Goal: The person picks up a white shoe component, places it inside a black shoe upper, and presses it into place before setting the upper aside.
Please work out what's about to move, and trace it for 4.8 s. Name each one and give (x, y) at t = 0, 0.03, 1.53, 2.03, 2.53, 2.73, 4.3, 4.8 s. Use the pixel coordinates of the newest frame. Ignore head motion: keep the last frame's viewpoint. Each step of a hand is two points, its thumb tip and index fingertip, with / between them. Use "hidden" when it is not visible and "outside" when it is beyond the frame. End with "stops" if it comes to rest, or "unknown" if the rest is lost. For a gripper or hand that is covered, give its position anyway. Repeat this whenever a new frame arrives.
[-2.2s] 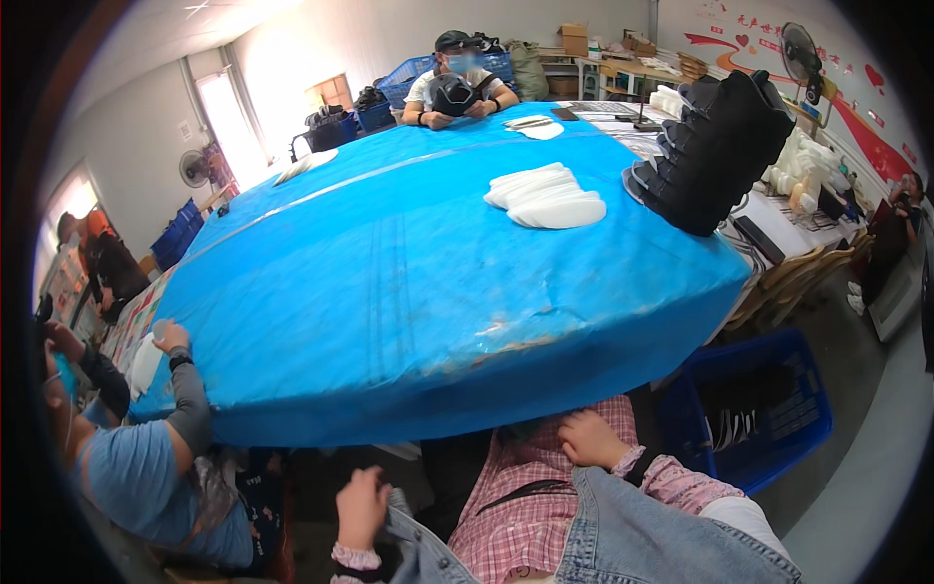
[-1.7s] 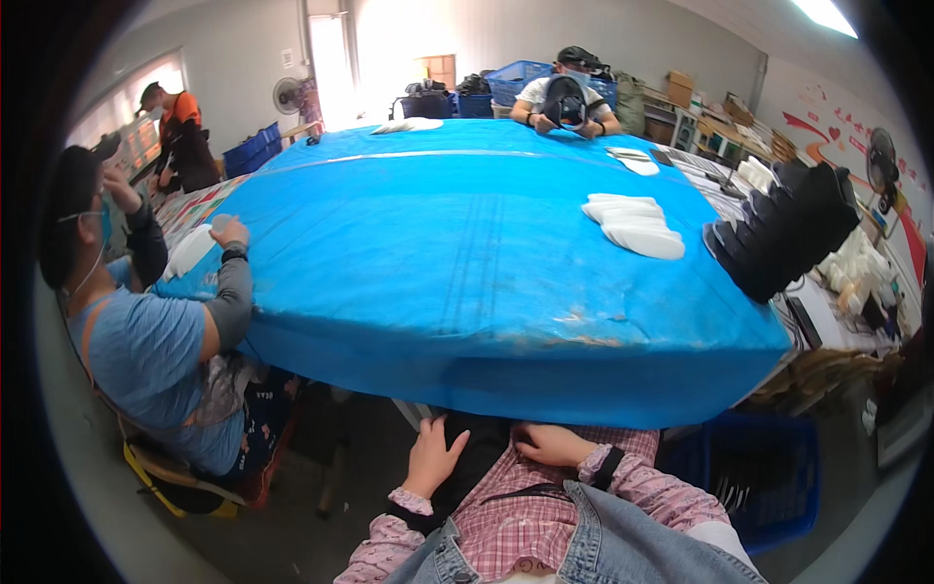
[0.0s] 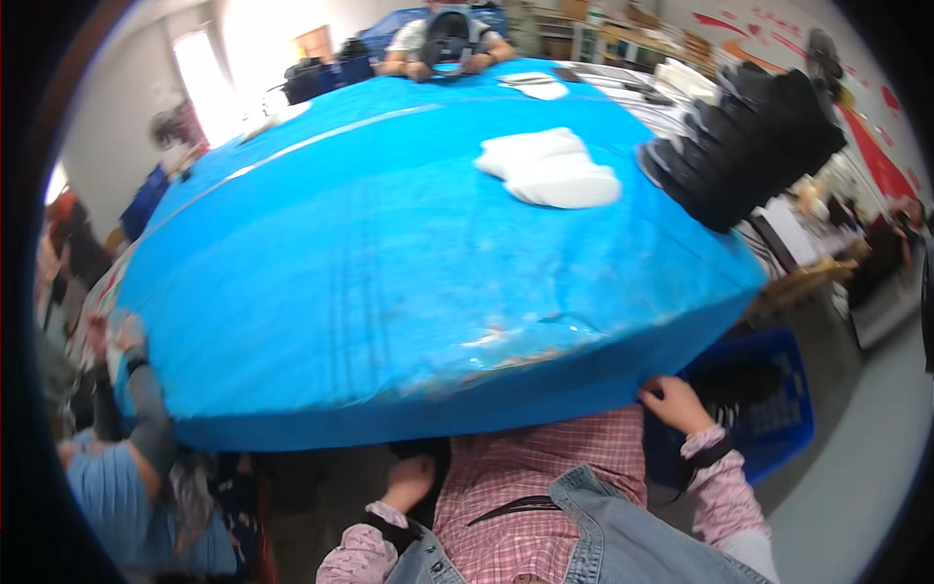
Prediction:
left hand: (429, 463)/(424, 469) (436, 473)/(432, 480) (415, 407)/(400, 384) (400, 401)/(391, 389) (393, 410)/(385, 399) (381, 414)/(376, 405) unknown
right hand: (651, 395)/(662, 390) (631, 394)/(644, 387) (593, 468)/(602, 472) (619, 383)/(623, 370) (616, 390)/(625, 380) (609, 373)/(620, 361) (604, 379)/(605, 361) (605, 390)/(601, 373)

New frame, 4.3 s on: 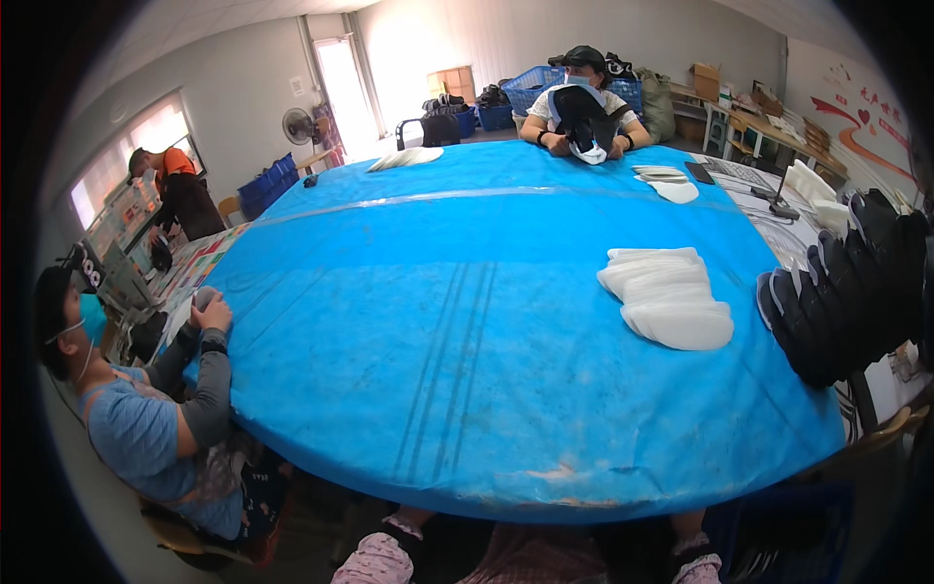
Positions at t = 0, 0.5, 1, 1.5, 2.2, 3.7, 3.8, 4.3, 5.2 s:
right hand: (661, 505)/(669, 488) (660, 513)/(662, 496) (664, 496)/(674, 479) (660, 492)/(665, 480) (663, 489)/(670, 474) (668, 501)/(672, 494) (661, 500)/(667, 491) (660, 500)/(668, 486) (626, 359)/(611, 369)

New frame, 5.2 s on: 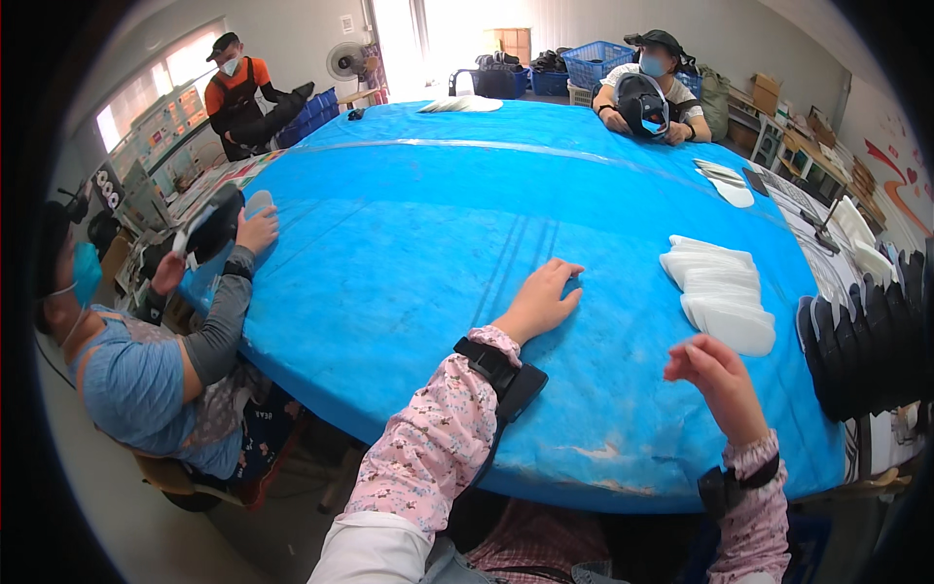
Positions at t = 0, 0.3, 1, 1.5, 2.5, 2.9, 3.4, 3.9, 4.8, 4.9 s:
white oval shoe component: (733, 327) (733, 327) (733, 327) (733, 327) (733, 327) (735, 330) (733, 329) (703, 308) (663, 307) (660, 308)
left hand: (580, 291)/(582, 270) (581, 295)/(583, 273) (581, 297)/(585, 283) (579, 298)/(584, 286) (582, 302)/(586, 287) (581, 303)/(585, 289) (582, 301)/(587, 286) (622, 305)/(629, 293) (614, 281)/(641, 299) (612, 276)/(644, 296)
right hand: (694, 350)/(675, 356) (664, 323)/(662, 323) (757, 316)/(774, 302) (764, 307)/(780, 298) (705, 354)/(732, 301) (723, 328)/(743, 299) (765, 326)/(787, 326) (756, 299)/(745, 293) (725, 306)/(685, 315) (718, 314)/(684, 313)

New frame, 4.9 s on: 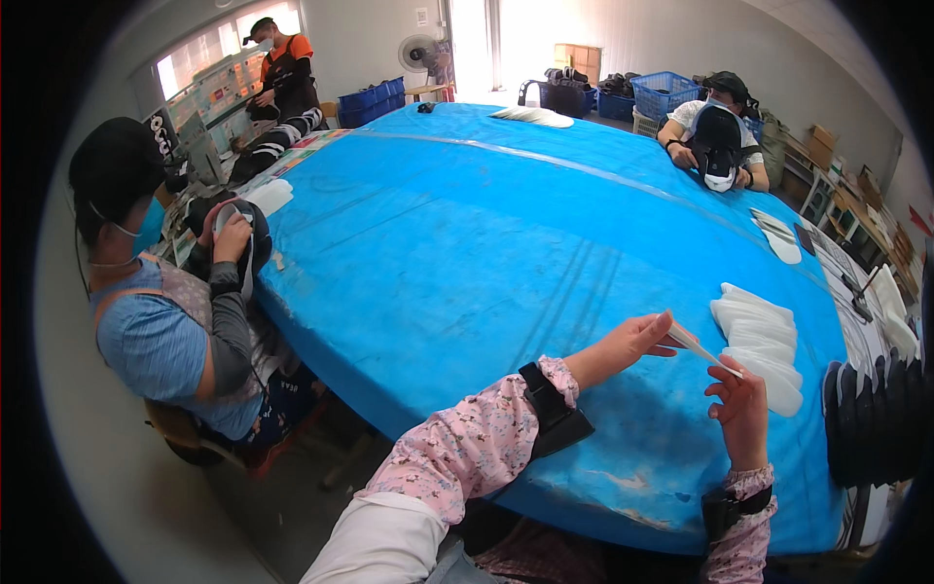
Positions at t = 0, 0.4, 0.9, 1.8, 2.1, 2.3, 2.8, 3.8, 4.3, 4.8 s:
white oval shoe component: (702, 352) (704, 350) (701, 345) (702, 348) (702, 348) (702, 348) (702, 350) (699, 352) (689, 358) (673, 337)
left hand: (665, 314)/(689, 337) (666, 311)/(690, 328) (658, 299)/(688, 319) (661, 300)/(691, 325) (660, 301)/(691, 327) (660, 301)/(690, 328) (662, 303)/(691, 329) (657, 305)/(688, 330) (651, 323)/(668, 330) (631, 332)/(639, 319)

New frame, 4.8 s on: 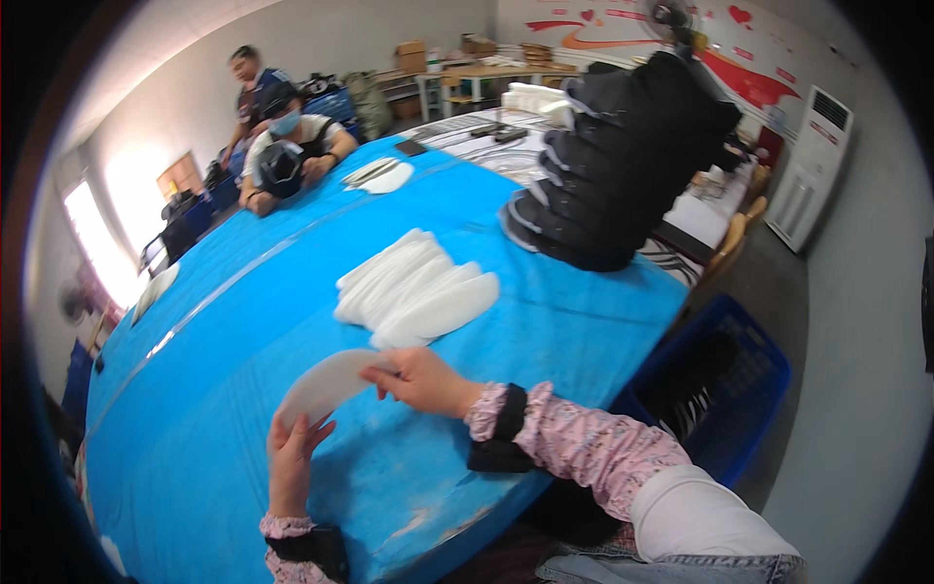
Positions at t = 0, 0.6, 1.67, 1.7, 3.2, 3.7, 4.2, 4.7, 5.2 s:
white oval shoe component: (330, 381) (354, 383) (364, 396) (365, 397) (367, 401) stops
left hand: (302, 416)/(303, 394) (303, 398)/(322, 395) (264, 398)/(297, 381) (266, 397)/(299, 380) (329, 404)/(339, 391) stops
right hand: (365, 375)/(369, 383) (389, 374)/(396, 355) (388, 368)/(417, 374) (388, 366)/(416, 375) unknown

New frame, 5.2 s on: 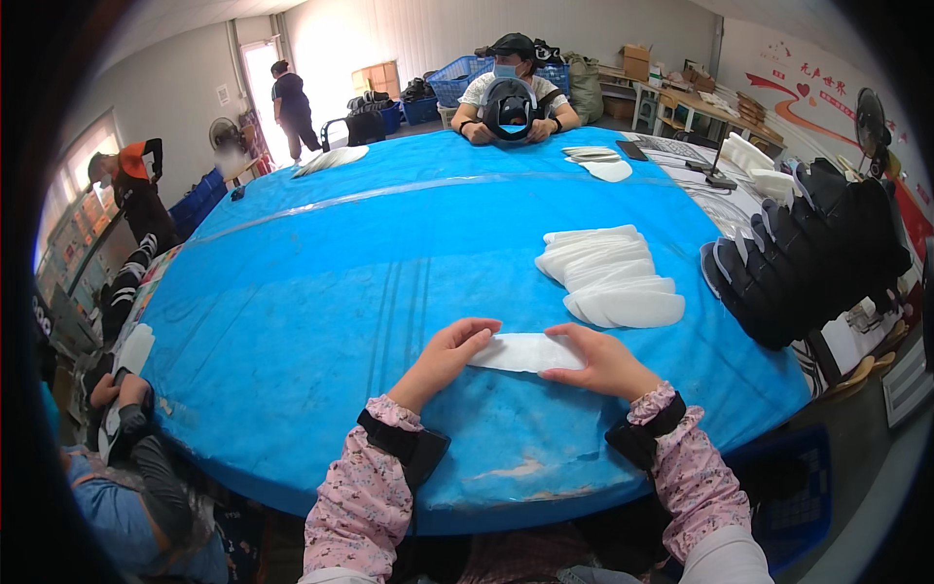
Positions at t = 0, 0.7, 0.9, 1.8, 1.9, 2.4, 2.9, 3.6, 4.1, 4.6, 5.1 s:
white oval shoe component: (525, 352) (536, 324) (533, 331) (534, 337) (535, 337) (530, 334) (519, 331) (663, 254) (661, 272) (682, 258) (671, 273)
left hand: (489, 334)/(499, 327) (473, 320)/(479, 306) (477, 322)/(482, 305) (484, 329)/(489, 313) (483, 329)/(489, 313) (480, 328)/(487, 309) (464, 315)/(474, 296) (326, 285)/(347, 271) (318, 293)/(344, 286) (280, 301)/(319, 282) (298, 297)/(341, 290)
right hand: (547, 376)/(554, 335) (553, 351)/(569, 316) (550, 356)/(564, 319) (550, 361)/(563, 326) (549, 361)/(563, 325) (551, 361)/(560, 317) (554, 366)/(552, 322) (665, 277)/(668, 268) (658, 298)/(659, 291) (683, 282)/(684, 293) (677, 287)/(684, 308)

